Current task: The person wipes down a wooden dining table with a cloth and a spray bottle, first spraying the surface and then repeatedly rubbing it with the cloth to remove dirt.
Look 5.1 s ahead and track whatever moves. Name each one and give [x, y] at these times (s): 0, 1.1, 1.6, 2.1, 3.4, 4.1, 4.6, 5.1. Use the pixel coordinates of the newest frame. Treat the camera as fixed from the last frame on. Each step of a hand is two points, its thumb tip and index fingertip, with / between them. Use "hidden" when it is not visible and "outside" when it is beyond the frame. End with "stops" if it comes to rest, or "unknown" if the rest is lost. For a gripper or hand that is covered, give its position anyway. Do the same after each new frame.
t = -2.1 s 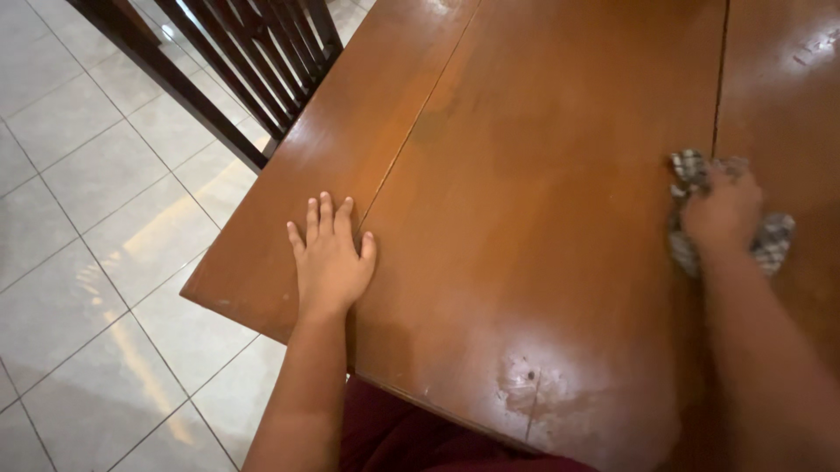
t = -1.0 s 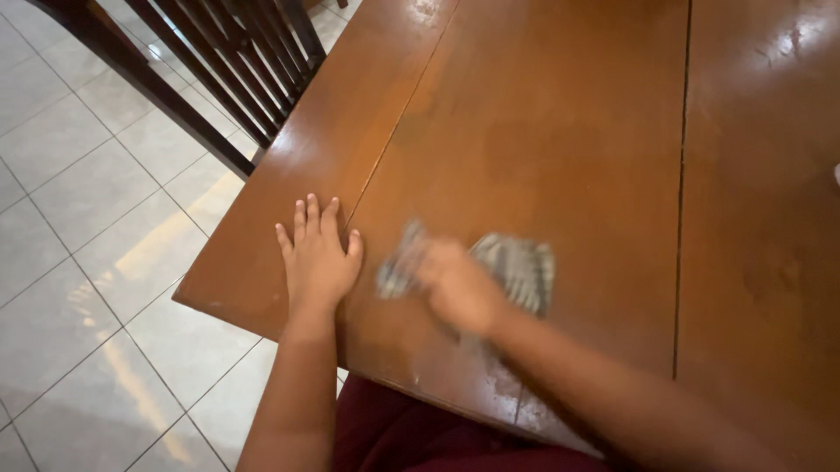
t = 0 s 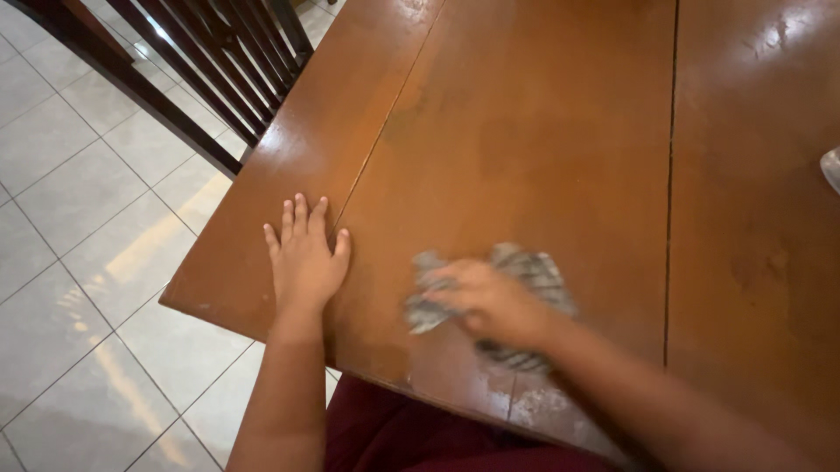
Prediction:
checkered cleaning cloth: [496, 304] [647, 191] [495, 275] [512, 233] [607, 148] [363, 183] [623, 250] [294, 225]
left hand: [341, 233]/[318, 199] [341, 234]/[316, 200] [342, 234]/[317, 199] [342, 234]/[317, 201] [338, 238]/[315, 206] [326, 241]/[274, 200] [268, 266]/[229, 237] [233, 278]/[180, 249]
right hand: [462, 303]/[431, 290] [615, 168]/[612, 149] [471, 273]/[438, 255] [473, 229]/[460, 216] [571, 128]/[577, 105] [328, 201]/[300, 192] [562, 234]/[566, 193] [236, 230]/[226, 192]

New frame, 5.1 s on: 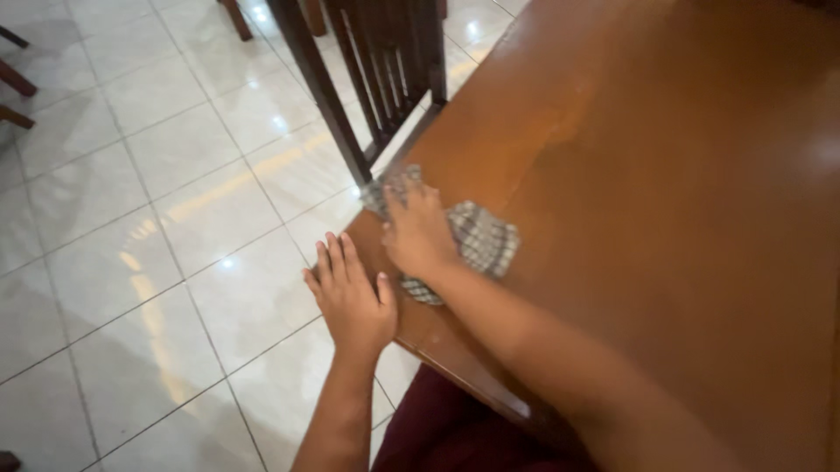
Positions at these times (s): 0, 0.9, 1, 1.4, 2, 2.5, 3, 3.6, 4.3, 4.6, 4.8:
checkered cleaning cloth: [444, 239] [534, 314] [483, 291] [407, 259] [708, 449] outside outside [759, 346] [698, 262] outside [833, 287]
left hand: [382, 277]/[343, 238] [370, 281]/[336, 239] [372, 282]/[337, 241] [365, 280]/[321, 248] [618, 341]/[580, 286] [684, 307]/[668, 251] [677, 301]/[666, 254] [648, 254]/[644, 208] [660, 244]/[648, 197] [657, 245]/[647, 199] [653, 248]/[643, 200]
right hand: [390, 231]/[390, 193] [473, 312]/[466, 259] [427, 289]/[419, 242] [350, 266]/[330, 250] [673, 457]/[646, 452] outside outside [719, 311]/[725, 277] [667, 238]/[672, 208] outside [794, 246]/[799, 221]

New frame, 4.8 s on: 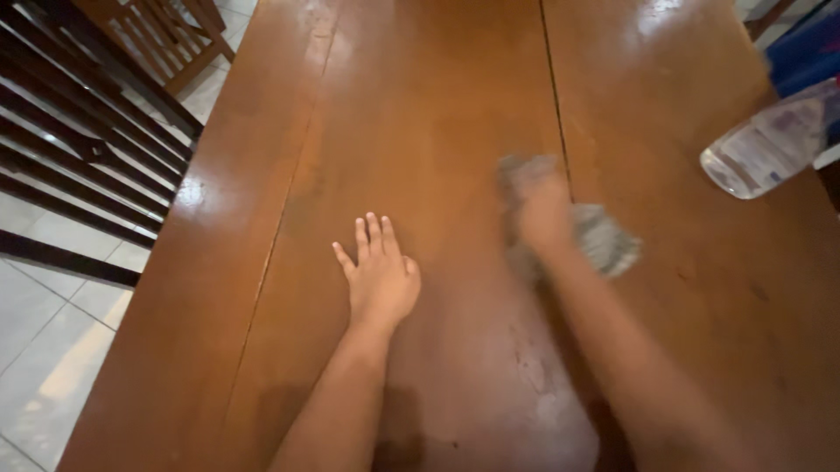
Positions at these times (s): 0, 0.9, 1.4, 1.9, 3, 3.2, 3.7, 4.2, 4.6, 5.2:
checkered cleaning cloth: [562, 223] [587, 350] [647, 285] [692, 256] [451, 299] [521, 296] [290, 244] [541, 276] [298, 240] [405, 224]
left hand: [403, 260]/[379, 219] [419, 262]/[394, 223] [423, 266]/[407, 227] [425, 260]/[410, 223] [491, 305]/[454, 249] [549, 311]/[550, 251] [318, 221]/[281, 189] [557, 264]/[562, 232] [322, 217]/[295, 182] [432, 222]/[425, 190]
right hand: [522, 199]/[517, 177] [557, 342]/[542, 317] [600, 252]/[618, 231] [658, 235]/[658, 210] [565, 251]/[574, 218] [572, 252]/[572, 215] [570, 255]/[582, 214] [587, 254]/[598, 201] [573, 251]/[590, 209] [595, 243]/[604, 208]

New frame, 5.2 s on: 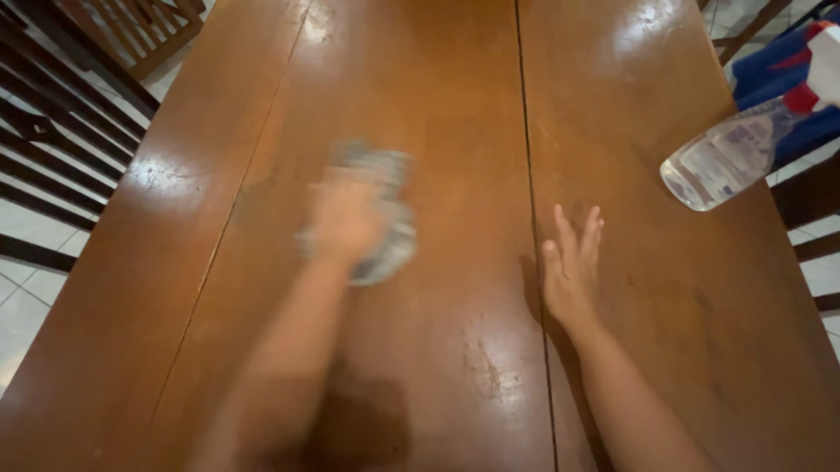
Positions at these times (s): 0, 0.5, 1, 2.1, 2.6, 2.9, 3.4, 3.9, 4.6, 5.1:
checkered cleaning cloth: [362, 215] [488, 238] [204, 232] [222, 240] [301, 299] [84, 346] [331, 354] [294, 340] [95, 390] [406, 375]
left hand: [390, 215]/[385, 182] [492, 233]/[498, 202] [225, 208]/[194, 182] [239, 226]/[215, 219] [317, 305]/[322, 277] [113, 316]/[68, 301] [342, 352]/[350, 315] [318, 327]/[297, 299] [130, 357]/[82, 334] [396, 309]/[384, 270]
right hand: [549, 245]/[561, 210] [533, 251]/[558, 214] [529, 248]/[553, 212] [533, 237]/[553, 202] [532, 229]/[542, 205] [518, 233]/[535, 205] [482, 284]/[489, 250] [489, 283]/[501, 243] [489, 280]/[498, 242] [375, 381]/[378, 318]

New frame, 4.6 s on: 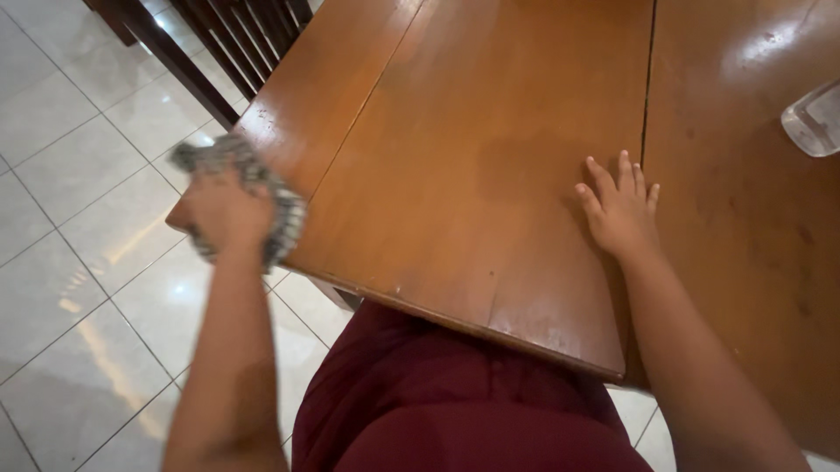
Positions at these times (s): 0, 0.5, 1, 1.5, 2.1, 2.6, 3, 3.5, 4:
checkered cleaning cloth: [240, 205] [492, 243] [597, 163] [438, 186] [384, 235] [608, 159] [468, 211] [450, 180] [594, 138]
left hand: [268, 186]/[239, 157] [493, 189]/[485, 160] [265, 152]/[245, 130] stops
right hand: [579, 188]/[593, 159] [476, 225]/[486, 179] [568, 146]/[583, 119] [406, 187]/[403, 176] [365, 236]/[331, 221] [582, 142]/[594, 122] [451, 213]/[419, 181] [409, 181]/[402, 152] [548, 108]/[563, 78]

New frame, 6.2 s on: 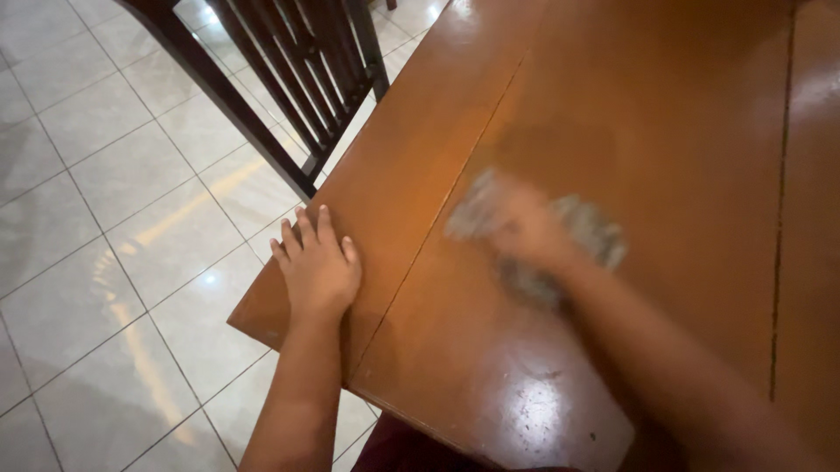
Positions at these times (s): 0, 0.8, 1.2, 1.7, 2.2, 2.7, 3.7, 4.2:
checkered cleaning cloth: [538, 236] [380, 220] [529, 234] [441, 188] [499, 281] [570, 381] outside [658, 418]
left hand: [345, 240]/[318, 207] [325, 241]/[286, 197] [349, 247]/[329, 213] [330, 231]/[306, 199] [328, 259]/[311, 222] [534, 268]/[527, 224] [566, 264]/[561, 221] [560, 264]/[555, 220]
right hand: [493, 230]/[478, 211] [326, 225]/[303, 201] [494, 239]/[476, 226] [394, 175]/[392, 154] [450, 285]/[448, 273] [531, 377]/[523, 356] outside [615, 390]/[621, 352]

